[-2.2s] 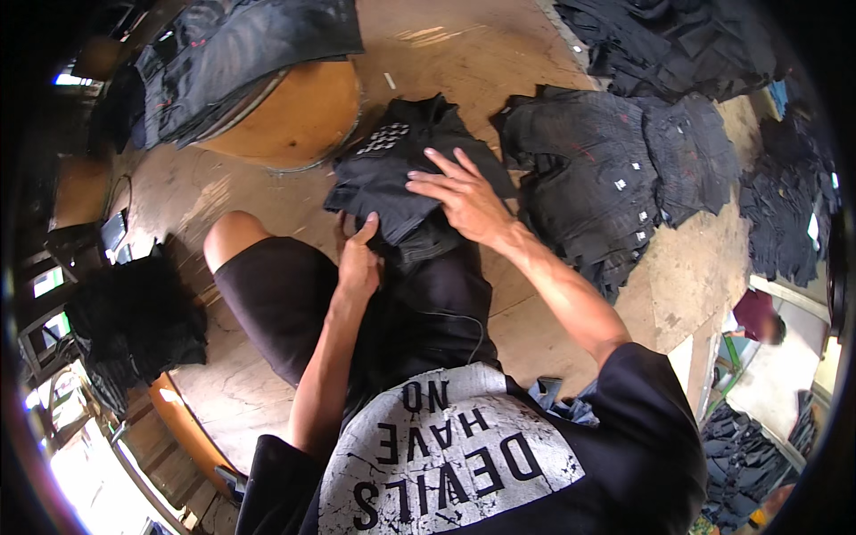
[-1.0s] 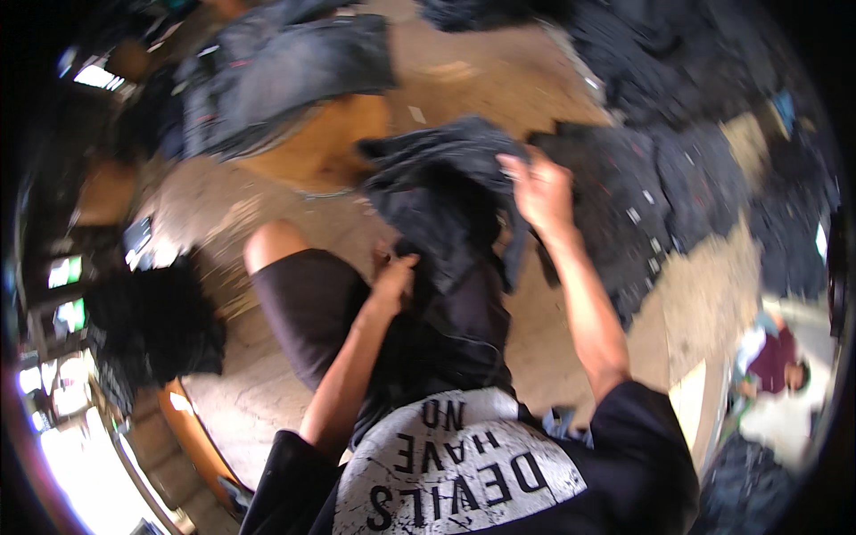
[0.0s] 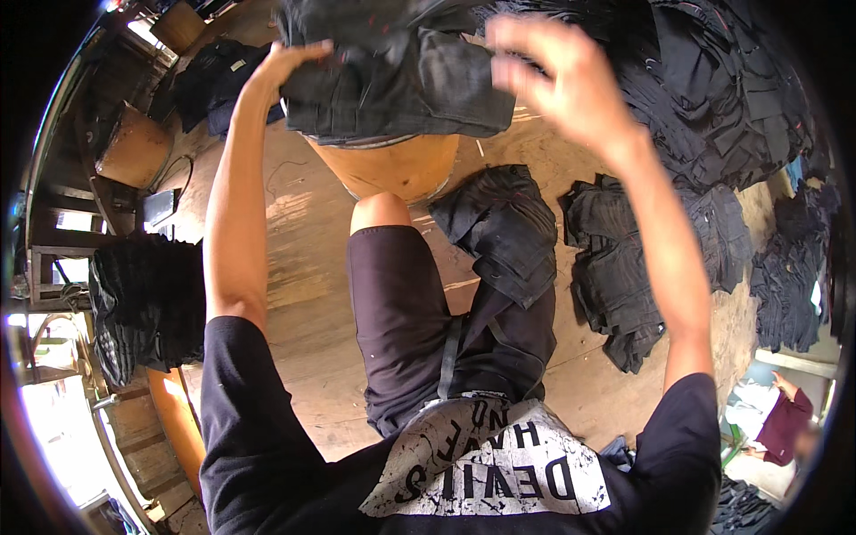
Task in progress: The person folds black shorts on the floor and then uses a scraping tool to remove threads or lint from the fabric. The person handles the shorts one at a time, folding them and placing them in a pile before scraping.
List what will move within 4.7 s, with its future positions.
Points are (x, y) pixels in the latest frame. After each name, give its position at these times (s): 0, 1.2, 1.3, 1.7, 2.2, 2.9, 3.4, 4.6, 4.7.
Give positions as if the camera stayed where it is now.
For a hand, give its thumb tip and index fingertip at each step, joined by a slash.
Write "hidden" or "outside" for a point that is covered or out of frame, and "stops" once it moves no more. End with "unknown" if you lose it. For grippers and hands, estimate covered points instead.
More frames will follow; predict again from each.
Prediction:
bundle of black denim shorts: (502, 230) (664, 182) (651, 201) (559, 216) (550, 15) (404, 67) (402, 78) stops
bundle of black denim shorts: (615, 274) (615, 274) (615, 274) (615, 274) (615, 274) (615, 274) (705, 261) (721, 300) (728, 287)
left hand: (336, 47)/(308, 45) (504, 185)/(464, 128) (517, 189)/(476, 121) (483, 179)/(470, 151) (499, 88)/(459, 59) (295, 98)/(297, 97) (267, 107)/(275, 100) (555, 231)/(548, 220) (561, 207)/(556, 205)
right hand: (497, 89)/(496, 45) (692, 217)/(701, 192) (730, 237)/(732, 195) (642, 239)/(639, 195) outside (625, 283)/(637, 297) (640, 260)/(653, 306) (685, 348)/(698, 324) (705, 349)/(721, 319)

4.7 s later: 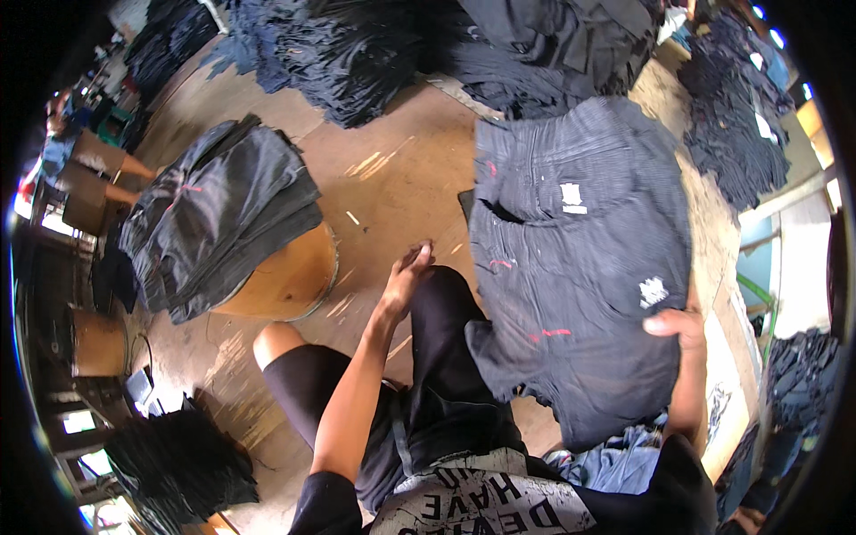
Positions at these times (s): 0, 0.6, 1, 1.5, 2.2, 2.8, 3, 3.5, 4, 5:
bundle of black denim shorts: (582, 267) (378, 351) (355, 366) (312, 368) (332, 370) (300, 380) (318, 370) (293, 391) (258, 391) (200, 435)
left hand: (426, 244)/(429, 239) (359, 333)/(383, 317) (350, 339)/(373, 322) (367, 306)/(395, 293) (365, 317)/(393, 296) (381, 331)/(397, 324) (391, 338)/(389, 303) (405, 351)/(385, 310) (425, 357)/(395, 306) (411, 328)/(386, 307)
right hand: (646, 305)/(657, 252) (507, 258)/(504, 241) (378, 382)/(386, 312) (328, 303)/(347, 271) (439, 282)/(451, 259) (473, 239)/(477, 226) (439, 288)/(445, 266) (447, 250)/(449, 220) (414, 323)/(432, 257) (177, 155)/(142, 118)

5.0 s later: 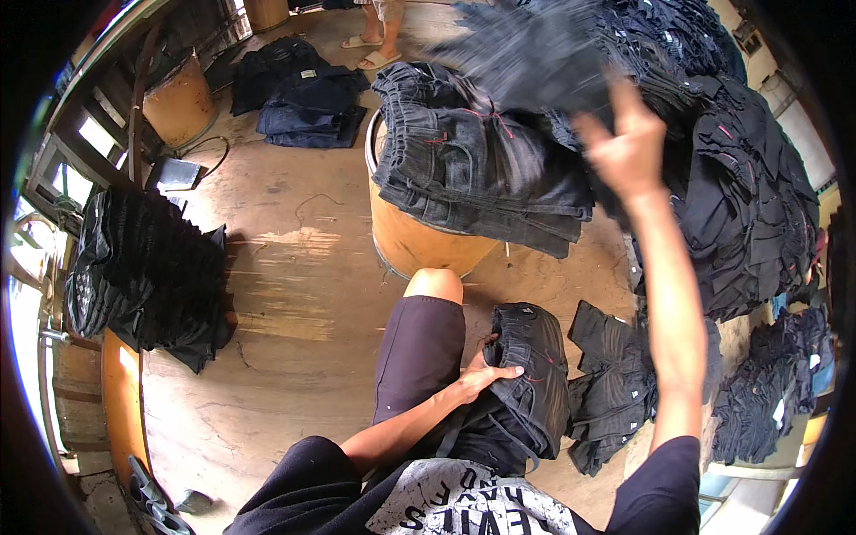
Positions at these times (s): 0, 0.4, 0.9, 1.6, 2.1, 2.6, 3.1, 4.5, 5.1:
bundle of black denim shorts: (528, 374) (529, 376) (529, 382) (528, 376) (529, 357) (550, 371) (584, 348) (495, 139) (494, 131)
left hand: (520, 370)/(499, 338) (511, 360)/(517, 364) (503, 352)/(510, 355) (508, 354)/(513, 350) (519, 358)/(523, 351) (515, 368)/(514, 338) (620, 352)/(600, 317) (422, 91)/(424, 73) (401, 75)/(405, 60)
right hand: (575, 119)/(597, 69) (544, 261)/(575, 199) (596, 358)/(589, 374) (568, 372)/(571, 373) (538, 400)/(561, 375) (592, 371)/(601, 359) (599, 361)/(618, 348) (616, 396)/(624, 409) (609, 395)/(616, 406)

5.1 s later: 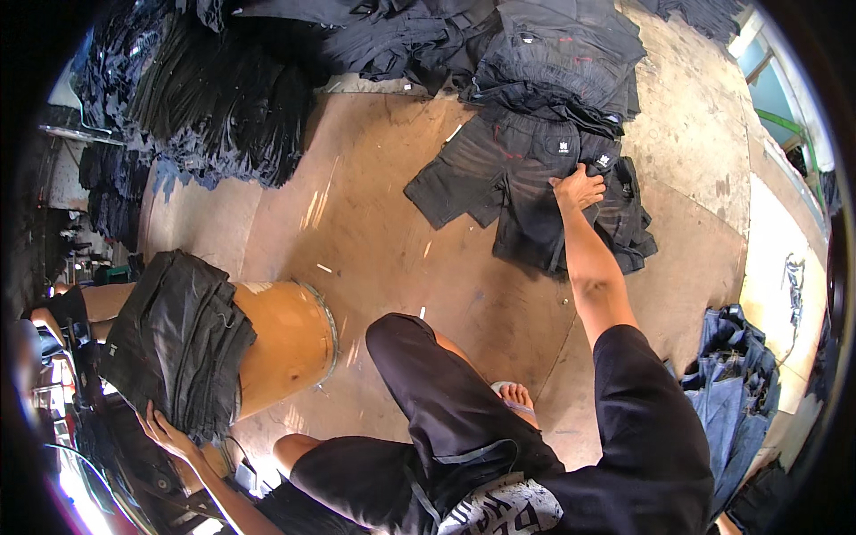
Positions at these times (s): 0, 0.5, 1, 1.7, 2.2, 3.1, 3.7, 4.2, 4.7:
bundle of black denim shorts: (515, 181) (532, 184) (528, 188) (291, 225) (421, 381) (384, 387) (387, 369) (381, 334) (394, 262)
left hand: (153, 413)/(146, 401) (152, 410)/(146, 399) (152, 408)/(146, 399) (282, 343)/(272, 320) (359, 392)/(367, 367) (333, 397)/(327, 375) (335, 384)/(336, 360) (297, 388)/(317, 334) (383, 374)/(373, 339)
right hand: (556, 178)/(578, 172) (576, 176)/(591, 175) (572, 175)/(600, 179) (470, 139)/outside (358, 326)/(328, 304) (319, 378)/(321, 351) (314, 375)/(312, 351) (322, 383)/(324, 354) (267, 239)/(269, 200)

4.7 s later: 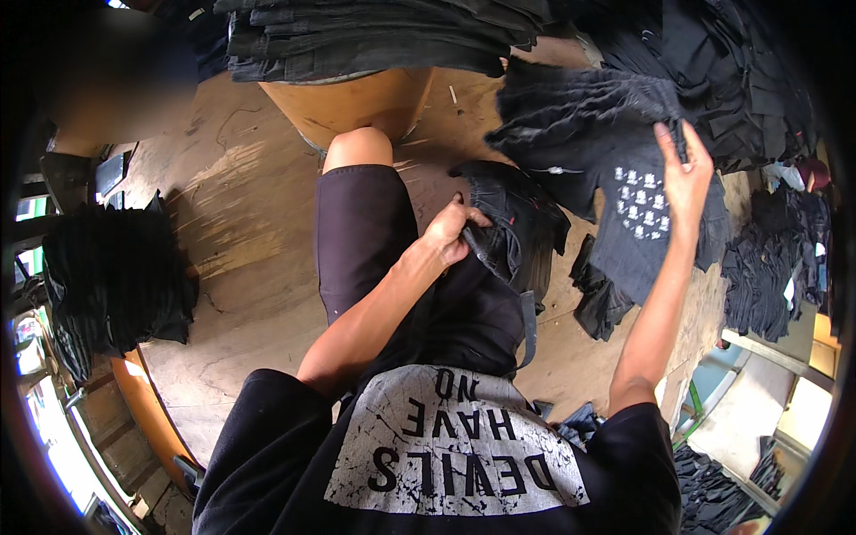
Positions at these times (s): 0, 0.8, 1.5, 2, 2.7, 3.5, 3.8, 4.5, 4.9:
bundle of black denim shorts: (575, 181) (568, 194) hidden outside outside stops
black denim shorts: (598, 297) (598, 297) (598, 297) (598, 297) (600, 270) (629, 259) (683, 255) (475, 242) (462, 239)
left hand: (486, 222)/(481, 188) (572, 165)/(540, 132) unknown
right hand: (657, 124)/(668, 116) (595, 209)/(614, 191) unknown

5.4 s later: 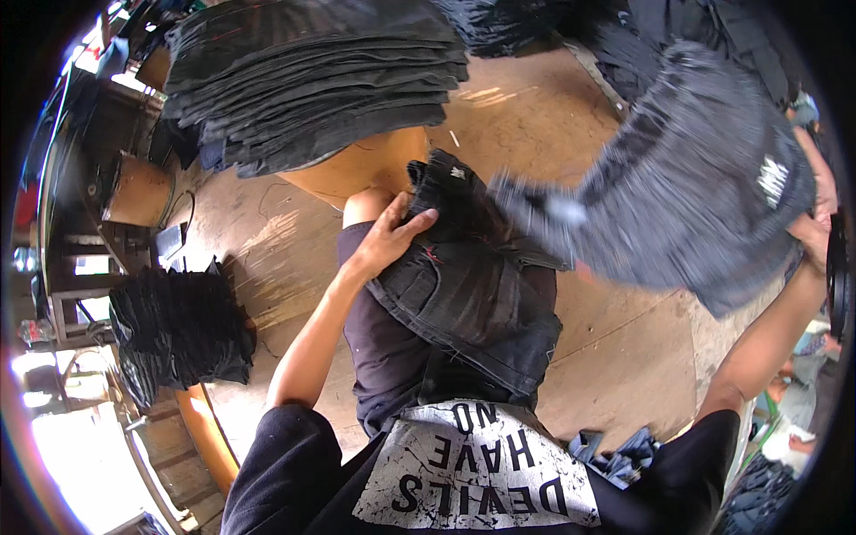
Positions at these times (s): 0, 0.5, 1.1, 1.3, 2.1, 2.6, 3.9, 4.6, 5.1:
black denim shorts: (468, 288) (465, 277) (515, 24) outside (304, 68) (313, 65) stops
black denim shorts: (682, 187) (464, 263) (556, 32) outside (308, 62) stops
left hand: (436, 210)/(406, 195) (412, 198)/(431, 195) outside unknown
right hand: (786, 197)/(770, 118) (488, 187)/(484, 163) (517, 173)/(619, 94) (403, 11)/outside (280, 109)/(276, 42) (427, 133)/(458, 72) (567, 446)/(574, 426) (586, 375)/(588, 354) (252, 230)/(267, 208)

